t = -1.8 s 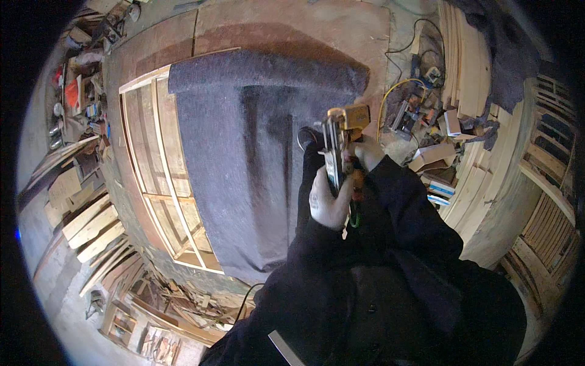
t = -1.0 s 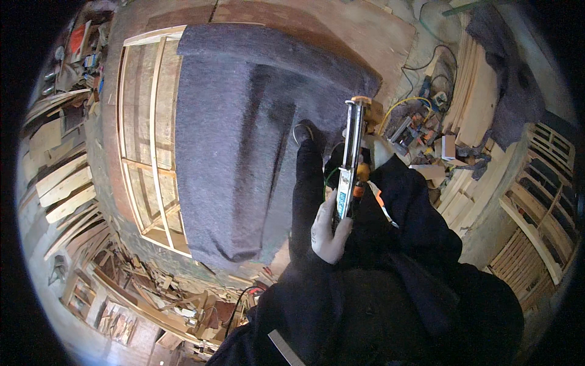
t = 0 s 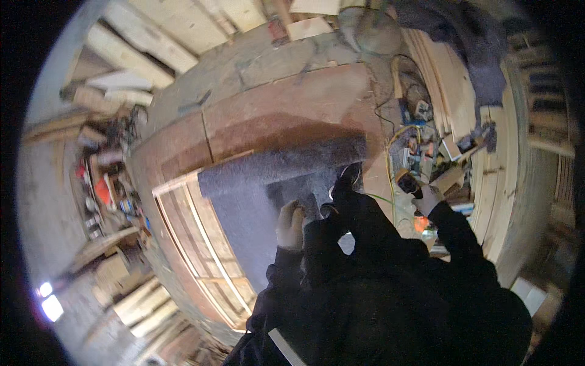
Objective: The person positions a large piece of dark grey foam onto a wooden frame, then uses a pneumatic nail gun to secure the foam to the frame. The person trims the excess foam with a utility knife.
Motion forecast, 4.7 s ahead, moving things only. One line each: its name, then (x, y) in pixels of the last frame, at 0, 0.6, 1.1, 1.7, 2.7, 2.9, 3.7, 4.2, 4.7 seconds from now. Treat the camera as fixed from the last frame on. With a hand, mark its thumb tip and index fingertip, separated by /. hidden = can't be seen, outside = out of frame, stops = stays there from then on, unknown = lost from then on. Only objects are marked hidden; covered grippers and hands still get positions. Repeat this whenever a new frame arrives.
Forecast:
yellow pneumatic nail gun: (410, 185) (407, 180) (409, 172) (340, 185) (243, 114) (239, 107) (237, 106) (235, 111) (235, 111)
dark grey foam sheet: (265, 197) (265, 197) (265, 197) (265, 197) (265, 197) (239, 225) (229, 189) (233, 190) (234, 190)
green air hose: (388, 201) (427, 275) (421, 252) (379, 167) (376, 165) (348, 175) (345, 198) (329, 188) (329, 188)
left hand: (299, 209)/(297, 201) (402, 126)/(402, 128) (371, 81)/(368, 85) (362, 119)/(359, 121) (351, 130)/(357, 131) (313, 163)/(316, 167) (258, 166)/(257, 175) (259, 166)/(256, 181) (257, 150)/(253, 159)
right hand: (414, 201)/(417, 187) (431, 180)/(436, 171) (435, 165)/(439, 169) (374, 194)/(374, 194) (239, 134)/(241, 132) (233, 126)/(235, 123) (229, 116)/(223, 111) (211, 162)/(218, 161) (186, 168)/(190, 171)

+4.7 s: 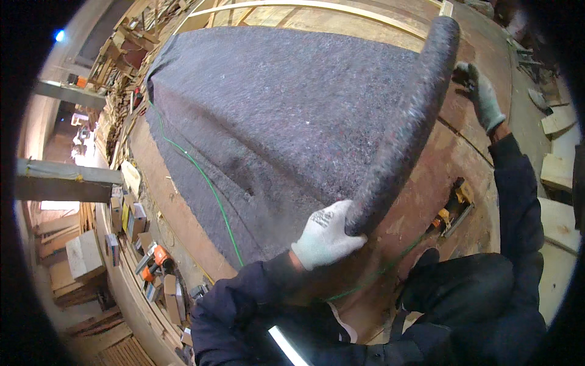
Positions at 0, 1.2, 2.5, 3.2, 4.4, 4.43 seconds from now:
dark grey foam sheet: (288, 133) (309, 154) (317, 152) (318, 151) (309, 155) (308, 155)
left hand: (362, 239)/(359, 208) (396, 257)/(394, 227) (403, 267)/(404, 234) (408, 261)/(409, 239) (408, 241)/(406, 236) (408, 240)/(406, 236)
right hand: (471, 66)/(457, 67) (448, 84)/(442, 84) (445, 90)/(443, 89) (446, 87)/(444, 91) (432, 96)/(430, 101) (433, 98)/(430, 101)

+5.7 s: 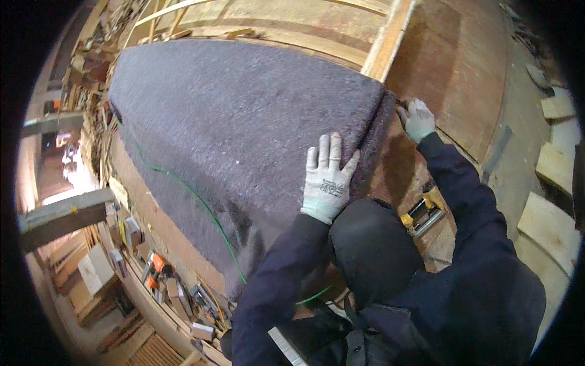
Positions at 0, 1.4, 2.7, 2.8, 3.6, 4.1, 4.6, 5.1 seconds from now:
yellow pneumatic nail gun: (423, 210) (423, 210) (423, 210) (423, 210) (423, 210) (423, 210) (419, 211) (410, 136)
dark grey foam sheet: (251, 146) (265, 151) (266, 147) (266, 147) (267, 148) (268, 140) (255, 146) (259, 142)
green air hose: (218, 224) (218, 224) (218, 224) (218, 224) (218, 224) (218, 224) (218, 224) (233, 230)
left hand: (345, 173)/(355, 152) (346, 172)/(354, 151) (391, 138)/(397, 113) (390, 139)/(396, 114) (375, 150)/(374, 131) (368, 150)/(370, 132) (374, 150)/(374, 132) (377, 147)/(377, 129)
right hand: (401, 105)/(405, 103) (392, 151)/(418, 129) (384, 92)/(384, 98) (383, 93)/(384, 98) (394, 101)/(395, 102) (421, 223)/(421, 221) (423, 206)/(421, 205) (430, 146)/(429, 130)

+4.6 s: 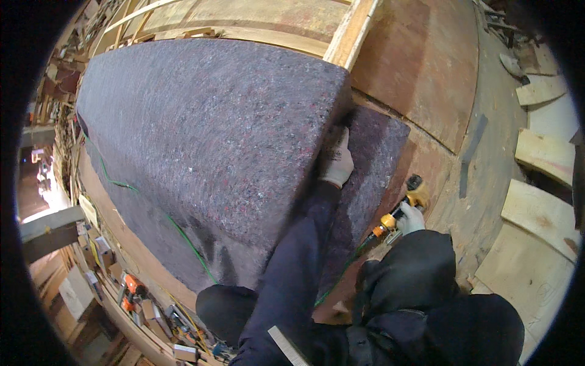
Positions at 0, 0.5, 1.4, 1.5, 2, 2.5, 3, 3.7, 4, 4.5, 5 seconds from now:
yellow pneumatic nail gun: (403, 209) (390, 112) (353, 91) (346, 93) (287, 152) (270, 206) (270, 204) (221, 276) (217, 284) (215, 288) hidden
dark grey foam sheet: (215, 151) (219, 147) (232, 161) (232, 162) (237, 166) (246, 184) (251, 197) (253, 207) (248, 201) (184, 139) (184, 139)
green air hose: (190, 245) (200, 244) (221, 247) (222, 248) (231, 247) (246, 246) (239, 261) (257, 259) (250, 248) (287, 256) (283, 356)
left hand: (344, 148)/(343, 128) (348, 144)/(347, 125) (353, 143)/(352, 125) (353, 143)/(351, 124) (353, 143)/(352, 128) (355, 147)/(348, 132) (303, 212)/(292, 204) (302, 213)/(297, 206) (304, 213)/(300, 206) (303, 275)/(305, 271) (220, 364)/(222, 363)
right hand: (402, 204)/(400, 203) (411, 132)/(409, 115) (386, 95)/(388, 88) (379, 96)/(383, 88) (364, 154)/(363, 146) (344, 176)/(335, 159) (349, 181)/(336, 161) (318, 248)/(308, 235) (310, 248)/(301, 236) (303, 249)/(300, 232) outside

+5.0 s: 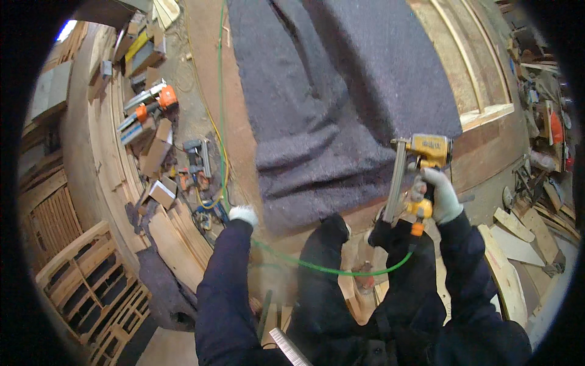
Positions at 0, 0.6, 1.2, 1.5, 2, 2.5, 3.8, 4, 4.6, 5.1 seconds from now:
yellow pneumatic nail gun: (420, 172) (397, 144) outside outside outside outside (463, 108) (459, 109) (444, 68) (425, 31)
green air hose: (256, 243) (196, 228) (228, 119) (245, 30) outside outside (347, 30) (341, 33) (352, 7) outside
left hand: (254, 213)/(251, 214) (220, 254)/(219, 255) (201, 192)/(199, 200) (169, 132)/(169, 137) outside outside outside outside outside outside
right hand: (423, 171)/(414, 167) (397, 146)/(383, 144) outside outside outside outside (463, 105)/(460, 106) (460, 105)/(458, 106) (442, 64)/(438, 65) (420, 25)/(416, 31)

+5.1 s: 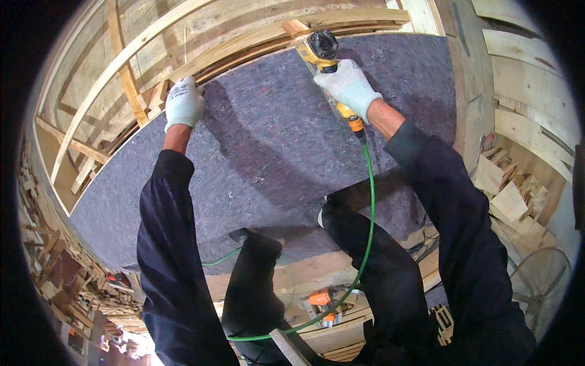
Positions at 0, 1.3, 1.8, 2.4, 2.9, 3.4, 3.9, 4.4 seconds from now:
yellow pneumatic nail gun: (325, 69) (242, 164) (217, 142) (191, 121) (143, 148) (133, 235) (141, 254) (151, 227)
green air hose: (358, 274) (250, 335) (214, 283) (212, 278) (194, 284) (169, 328) (174, 342) (160, 315)
left hand: (199, 88)/(192, 88) (124, 155)/(117, 143) (127, 144)/(123, 141) (132, 137)/(129, 135) (131, 135)/(130, 134) (155, 250)/(161, 242) (119, 220)/(115, 213) (96, 185)/(92, 180)
right hand: (314, 79)/(323, 86) (234, 171)/(240, 174) (210, 145)/(215, 150) (186, 132)/(196, 136) (143, 160)/(156, 164) (130, 237)/(135, 233) (141, 259)/(143, 255) (149, 229)/(152, 227)

